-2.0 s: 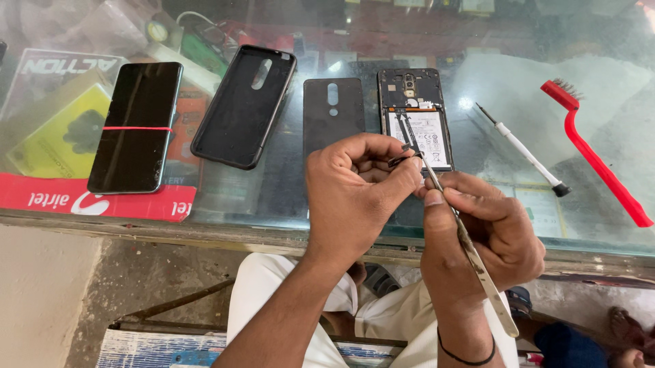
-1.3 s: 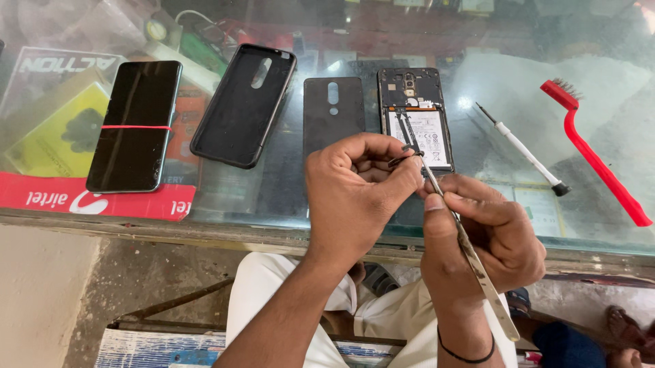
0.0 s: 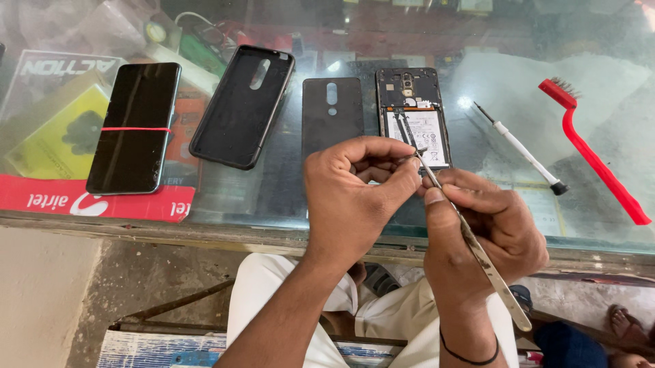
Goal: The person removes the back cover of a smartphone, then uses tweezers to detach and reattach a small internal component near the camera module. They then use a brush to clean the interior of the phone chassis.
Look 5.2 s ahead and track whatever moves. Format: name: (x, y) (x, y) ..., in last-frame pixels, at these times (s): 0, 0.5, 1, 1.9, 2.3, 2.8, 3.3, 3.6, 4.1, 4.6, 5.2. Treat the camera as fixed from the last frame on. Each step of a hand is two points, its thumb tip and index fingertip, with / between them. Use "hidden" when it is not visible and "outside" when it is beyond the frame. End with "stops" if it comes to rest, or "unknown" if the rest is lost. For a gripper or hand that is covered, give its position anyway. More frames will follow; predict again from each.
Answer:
metal scalpel: (473, 243) (471, 240) (468, 239) (472, 241) (473, 242) (470, 242) (472, 240) (474, 239) (469, 240) (473, 238) (493, 227)
left hand: (415, 163)/(414, 154) (411, 159)/(411, 151) (408, 160)/(406, 146) (412, 160)/(363, 131) (413, 161)/(365, 134) (414, 162)/(364, 135) (413, 161)/(366, 140) (414, 162)/(366, 138) (413, 161)/(365, 139) (413, 160)/(365, 141) (427, 175)/(426, 154)
right hand: (439, 188)/(451, 199) (435, 183)/(446, 197) (432, 181)/(445, 195) (436, 180)/(447, 199) (442, 183)/(450, 200) (439, 183)/(450, 200) (443, 181)/(452, 200) (440, 183)/(450, 200) (437, 182)/(449, 196) (445, 177)/(456, 192) (448, 168)/(474, 180)

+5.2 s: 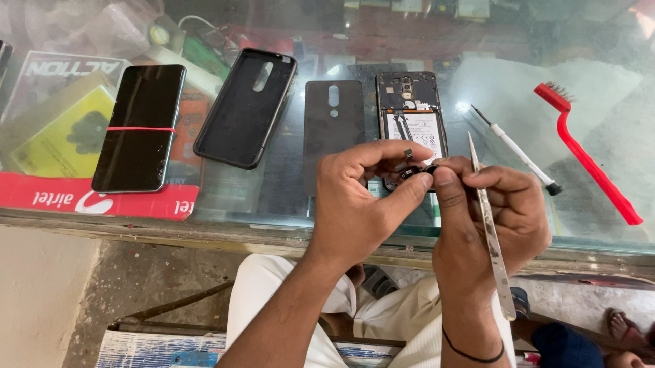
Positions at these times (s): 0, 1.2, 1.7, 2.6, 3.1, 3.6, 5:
metal scalpel: (490, 227) (471, 238) (465, 240) stops
small black sensor with flex cable: (413, 169) (406, 153) (394, 159) stops
left hand: (426, 176)/(425, 155) (418, 158)/(416, 155) (414, 160)/(406, 160) stops
right hand: (447, 169)/(471, 181) (440, 187)/(452, 196) (435, 193)/(449, 198) (432, 190)/(444, 201) (433, 191)/(449, 200) (437, 196)/(452, 201) (432, 189)/(446, 202)

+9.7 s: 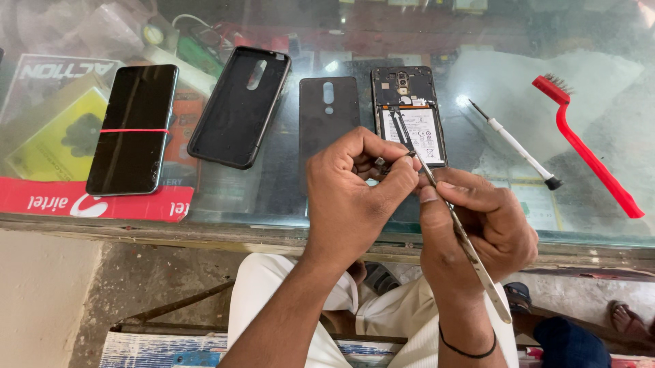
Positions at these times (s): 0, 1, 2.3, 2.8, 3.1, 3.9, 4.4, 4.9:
metal scalpel: (463, 237) (472, 218) (485, 229) (488, 234) (490, 243) (478, 241) (477, 243) (471, 245)
small black sensor with flex cable: (390, 163) (411, 171) (418, 156) (423, 162) (418, 155) (407, 158) stops
left hand: (410, 160)/(405, 161) (428, 174)/(423, 172) (416, 161)/(414, 158) (420, 167)/(420, 164) (415, 160)/(412, 162) (412, 161)/(416, 151) (414, 163)/(413, 159) (409, 165)/(404, 161)
right hand: (428, 178)/(445, 193) (441, 160)/(460, 168) (438, 163)/(466, 170) (448, 162)/(456, 157) (458, 182)/(459, 163) (439, 187)/(452, 189) (438, 184)/(448, 193) (429, 187)/(440, 196)

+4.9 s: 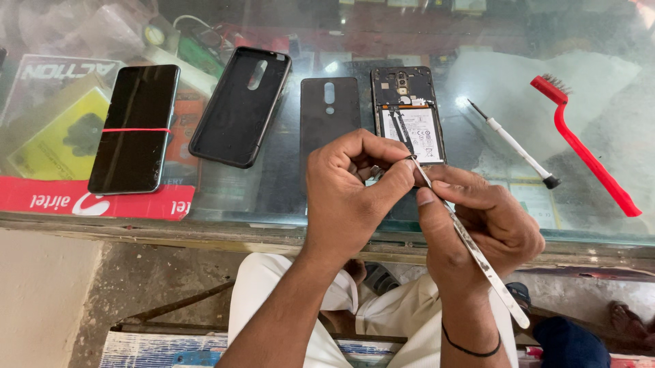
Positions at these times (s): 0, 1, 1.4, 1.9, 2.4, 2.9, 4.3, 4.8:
small black sensor with flex cable: (405, 159) (388, 165) (387, 168) (386, 168) (389, 167) (391, 164) (389, 168) (387, 168)

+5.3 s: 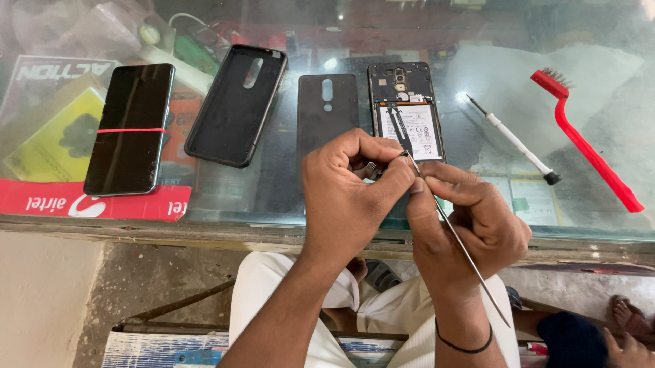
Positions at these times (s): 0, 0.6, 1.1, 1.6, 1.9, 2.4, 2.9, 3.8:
metal scalpel: (458, 240) (497, 223) (485, 221) (517, 217) (513, 221) (493, 217) (487, 217) (521, 245)
small black sensor with flex cable: (385, 165) (406, 161) (415, 178) (413, 175) (408, 165) (420, 158) (416, 166) (413, 138)
left hand: (407, 162)/(399, 162) (414, 167)/(407, 160) (425, 181)/(421, 176) (419, 178)/(413, 173) (416, 171)/(407, 167) (420, 165)/(419, 160) (428, 173)/(425, 168) (411, 146)/(410, 141)
right hand: (420, 178)/(432, 183) (459, 157)/(460, 150) (437, 173)/(467, 179) (470, 161)/(497, 164) (479, 159)/(496, 172) (439, 163)/(477, 175) (447, 160)/(478, 174) (486, 182)/(463, 148)

